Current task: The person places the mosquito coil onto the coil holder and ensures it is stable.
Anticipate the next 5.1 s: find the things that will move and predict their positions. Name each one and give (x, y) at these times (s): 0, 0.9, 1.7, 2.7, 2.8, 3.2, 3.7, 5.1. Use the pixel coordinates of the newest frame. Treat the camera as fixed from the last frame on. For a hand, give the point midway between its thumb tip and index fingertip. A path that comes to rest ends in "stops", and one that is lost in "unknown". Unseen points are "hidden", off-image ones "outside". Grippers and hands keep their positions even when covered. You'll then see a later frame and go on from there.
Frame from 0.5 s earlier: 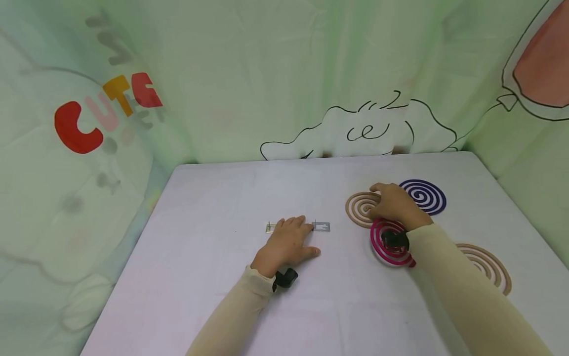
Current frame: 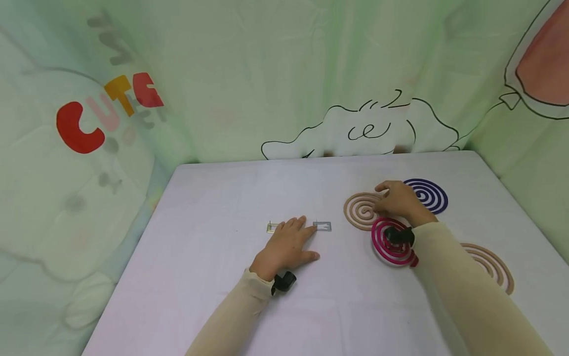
beige mosquito coil: (365, 211) (361, 212) (358, 210) (350, 209) (349, 209) (340, 215) (333, 219) (322, 226)
silver metal coil holder: (322, 227) (322, 228) (323, 229) (324, 233) (324, 234) (323, 237) (323, 238) hidden
right hand: (386, 199) (381, 198) (376, 193) (368, 193) (366, 193) (359, 198) (350, 202) (338, 211)

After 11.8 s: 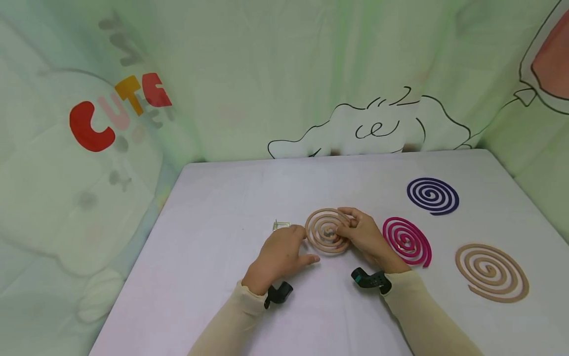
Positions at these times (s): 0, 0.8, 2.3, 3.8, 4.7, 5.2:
beige mosquito coil: (328, 230) (323, 230) (305, 203) (299, 198) stops
left hand: (325, 250) (330, 230) (311, 203) (303, 202) (302, 202) (299, 199)
right hand: (348, 218) (344, 217) (321, 188) (317, 185) (321, 186) (336, 178)

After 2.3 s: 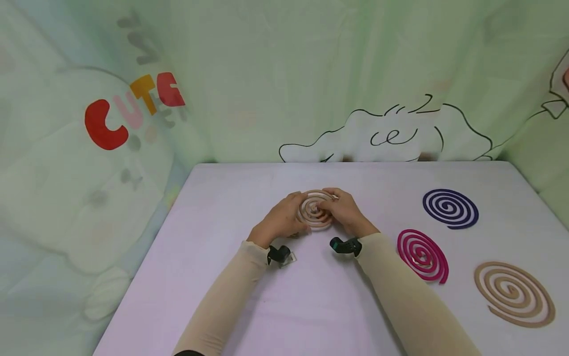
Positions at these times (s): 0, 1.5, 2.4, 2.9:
left hand: (322, 210) (313, 208) stops
right hand: (333, 195) (328, 192) (333, 193) (348, 186)

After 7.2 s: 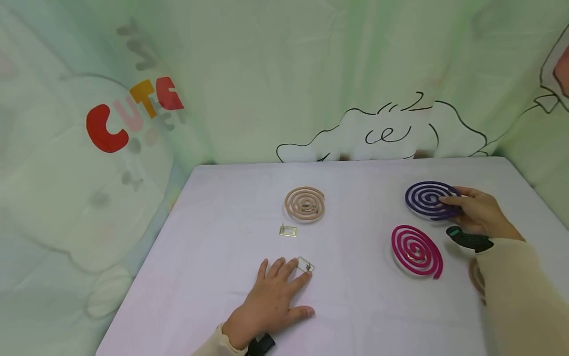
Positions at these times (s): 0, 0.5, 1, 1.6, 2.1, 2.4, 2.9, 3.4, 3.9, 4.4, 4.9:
purple mosquito coil: (434, 200) (423, 199) (401, 206) (372, 222) (352, 235) (342, 243) (338, 255) (338, 259) (342, 261) stops
left hand: (326, 290) (327, 290) (327, 290) (324, 288) (321, 285) (321, 283) (319, 283) (318, 282) (317, 275) (327, 270) (324, 270)
right hand: (455, 191) (442, 189) (421, 195) (391, 209) (370, 220) (359, 226) (355, 237) (356, 241) (359, 244) stops

